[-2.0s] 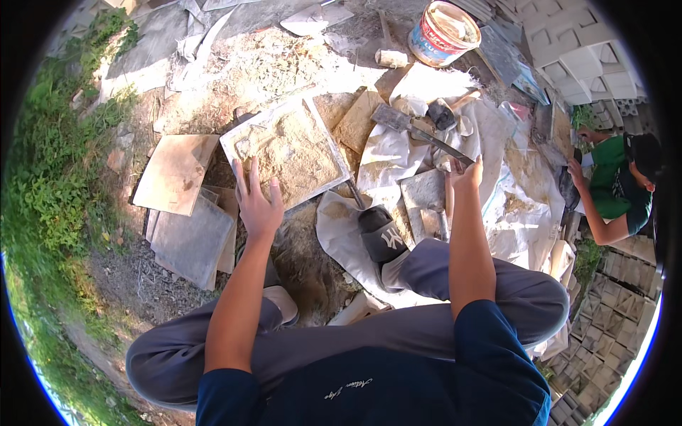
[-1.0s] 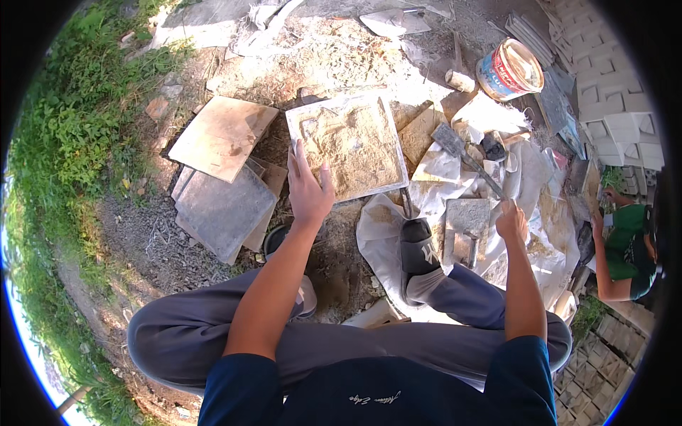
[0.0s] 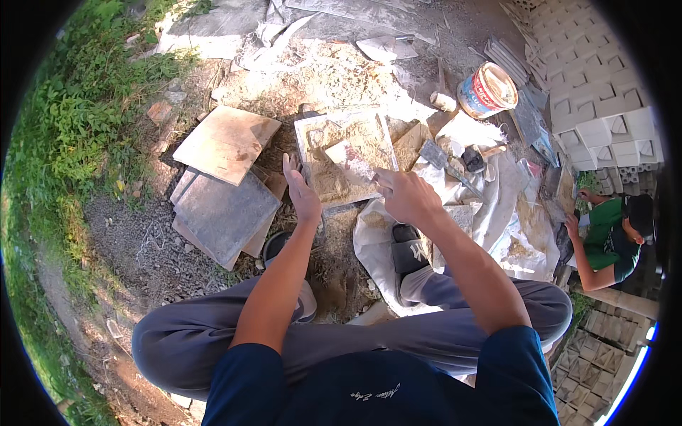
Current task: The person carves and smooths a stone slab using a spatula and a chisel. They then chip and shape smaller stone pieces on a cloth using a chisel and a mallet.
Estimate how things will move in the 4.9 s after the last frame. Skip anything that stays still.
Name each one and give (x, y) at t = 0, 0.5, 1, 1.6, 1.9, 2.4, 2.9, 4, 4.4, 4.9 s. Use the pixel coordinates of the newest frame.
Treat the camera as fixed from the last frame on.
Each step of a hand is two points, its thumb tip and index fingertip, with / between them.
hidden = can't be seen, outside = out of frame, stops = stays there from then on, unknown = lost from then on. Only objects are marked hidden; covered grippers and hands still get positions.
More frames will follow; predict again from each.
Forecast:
wide spatula with wooden handle: (353, 162) (381, 138) (378, 168) (336, 149) (347, 146) (340, 171) (341, 132) (365, 150) (362, 143) (328, 147)
left hand: (293, 170)/(285, 155) (305, 169)/(297, 156) (303, 168)/(295, 152) (298, 169)/(296, 155) (301, 169)/(300, 157) (296, 170)/(297, 158) (301, 170)/(306, 157) (293, 171)/(296, 162) (298, 170)/(302, 162) (298, 170)/(304, 161)
right hand: (394, 188)/(388, 170) (404, 174)/(403, 154) (397, 212)/(397, 188) (356, 197)/(355, 173) (384, 182)/(375, 160) (382, 202)/(370, 183) (374, 163)/(369, 147) (399, 179)/(395, 164) (389, 173)/(383, 159) (373, 177)/(367, 163)

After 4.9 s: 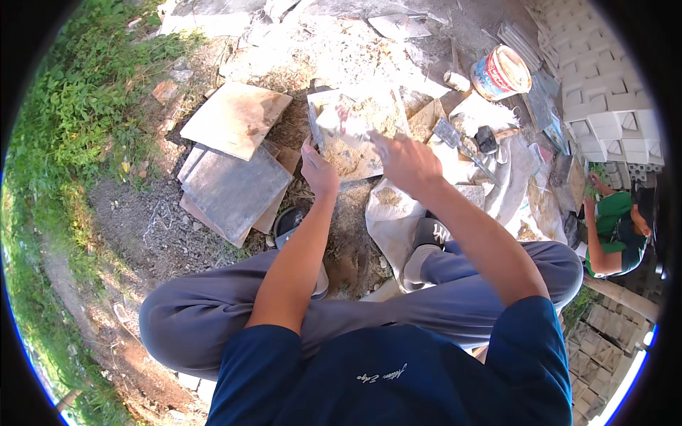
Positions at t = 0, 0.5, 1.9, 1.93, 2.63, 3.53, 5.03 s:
wide spatula with wooden handle: (343, 120) (391, 110) (381, 127) (381, 118) (387, 139) (365, 142) (447, 171)
right hand: (388, 152)/(381, 138) (418, 140)/(414, 127) (419, 148)/(416, 147) (421, 146)/(418, 145) (411, 172)/(412, 161) (398, 180)/(396, 167) (488, 161)/(479, 167)

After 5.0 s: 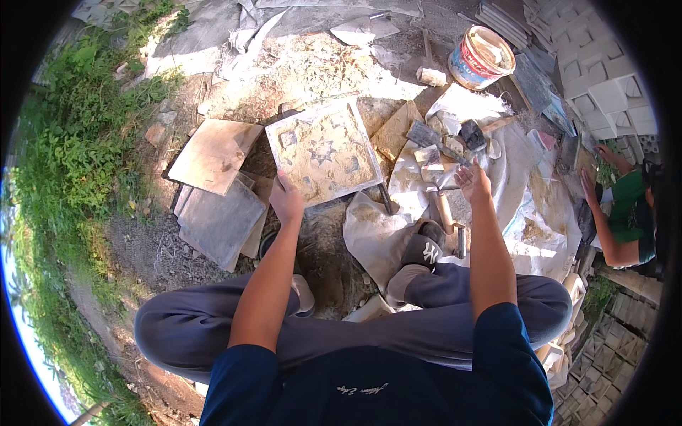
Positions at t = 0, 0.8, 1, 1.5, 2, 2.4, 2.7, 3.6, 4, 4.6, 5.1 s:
long flat metal chisel: (442, 147) (455, 125) (440, 79) (332, 98) (299, 146) (294, 129) (304, 148) (304, 139) (331, 127) (361, 150) (350, 154)
right hand: (478, 159)/(471, 166) (493, 110)/(483, 120) (440, 66)/(439, 84) (347, 55)/(363, 93) (279, 131)/(284, 144) (268, 104)/(282, 135) (278, 136)/(282, 149) (286, 117)/(295, 139) (332, 91)/(345, 123) (337, 136)/(350, 160) (345, 132)/(350, 146)

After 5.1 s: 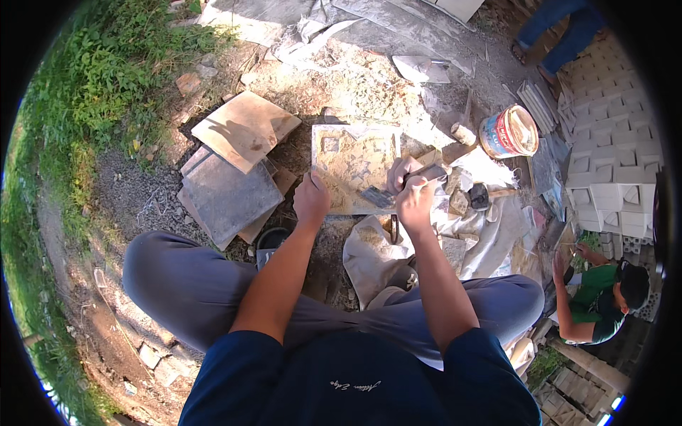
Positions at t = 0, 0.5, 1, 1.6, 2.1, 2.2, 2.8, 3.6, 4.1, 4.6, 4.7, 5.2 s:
long flat metal chisel: (403, 186) (438, 197) (427, 205) (424, 200) (428, 197) (421, 190) (415, 186) (418, 193) (417, 192) (416, 192) (418, 196) (403, 180)
right hand: (408, 167)/(404, 180) (514, 194)/(473, 205) (488, 198)/(457, 218) (490, 218)/(456, 231) (493, 211)/(456, 230) (484, 203)/(452, 224) (476, 194)/(445, 221) (481, 215)/(451, 235) (479, 209)/(451, 228) (485, 209)/(452, 233) (479, 206)/(448, 230) (467, 171)/(439, 196)

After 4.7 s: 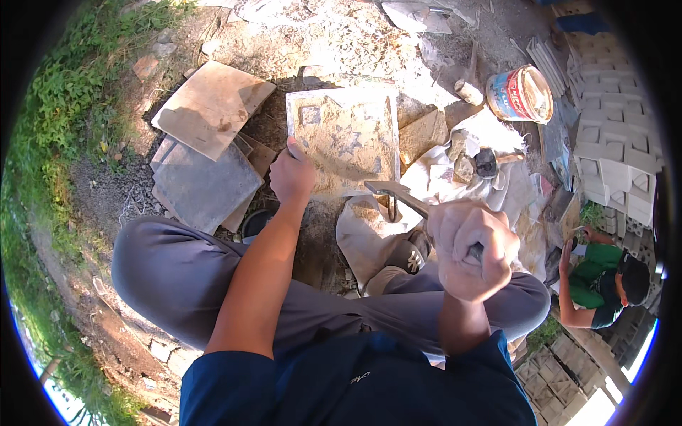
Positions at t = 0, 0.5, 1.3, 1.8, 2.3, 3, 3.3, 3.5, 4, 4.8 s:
long flat metal chisel: (422, 208) (400, 189) (388, 165) (386, 164) (383, 167) (374, 164) (375, 165) (370, 164) (357, 168) (341, 180)
right hand: (506, 242)/(458, 250) (496, 188)/(451, 213) (492, 137)/(443, 163) (503, 129)/(452, 163) (500, 129)/(449, 168) (477, 129)/(432, 162) (489, 134)/(443, 171) (470, 120)/(431, 162) (441, 126)/(410, 171) (403, 153)/(397, 191)

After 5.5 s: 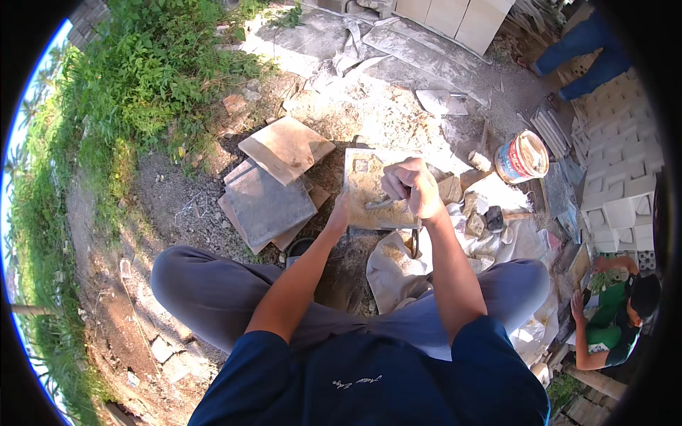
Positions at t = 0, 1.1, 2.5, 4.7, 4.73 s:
long flat metal chisel: (390, 198) (350, 167) (361, 192) (370, 184) (365, 183)
left hand: (350, 195)/(357, 193) (357, 156)/(360, 159) (379, 187)/(380, 183) (349, 181)/(369, 191) (347, 181)/(368, 191)
right hand: (410, 171)/(417, 195) (416, 190)/(426, 188) (407, 203)/(411, 209) stops

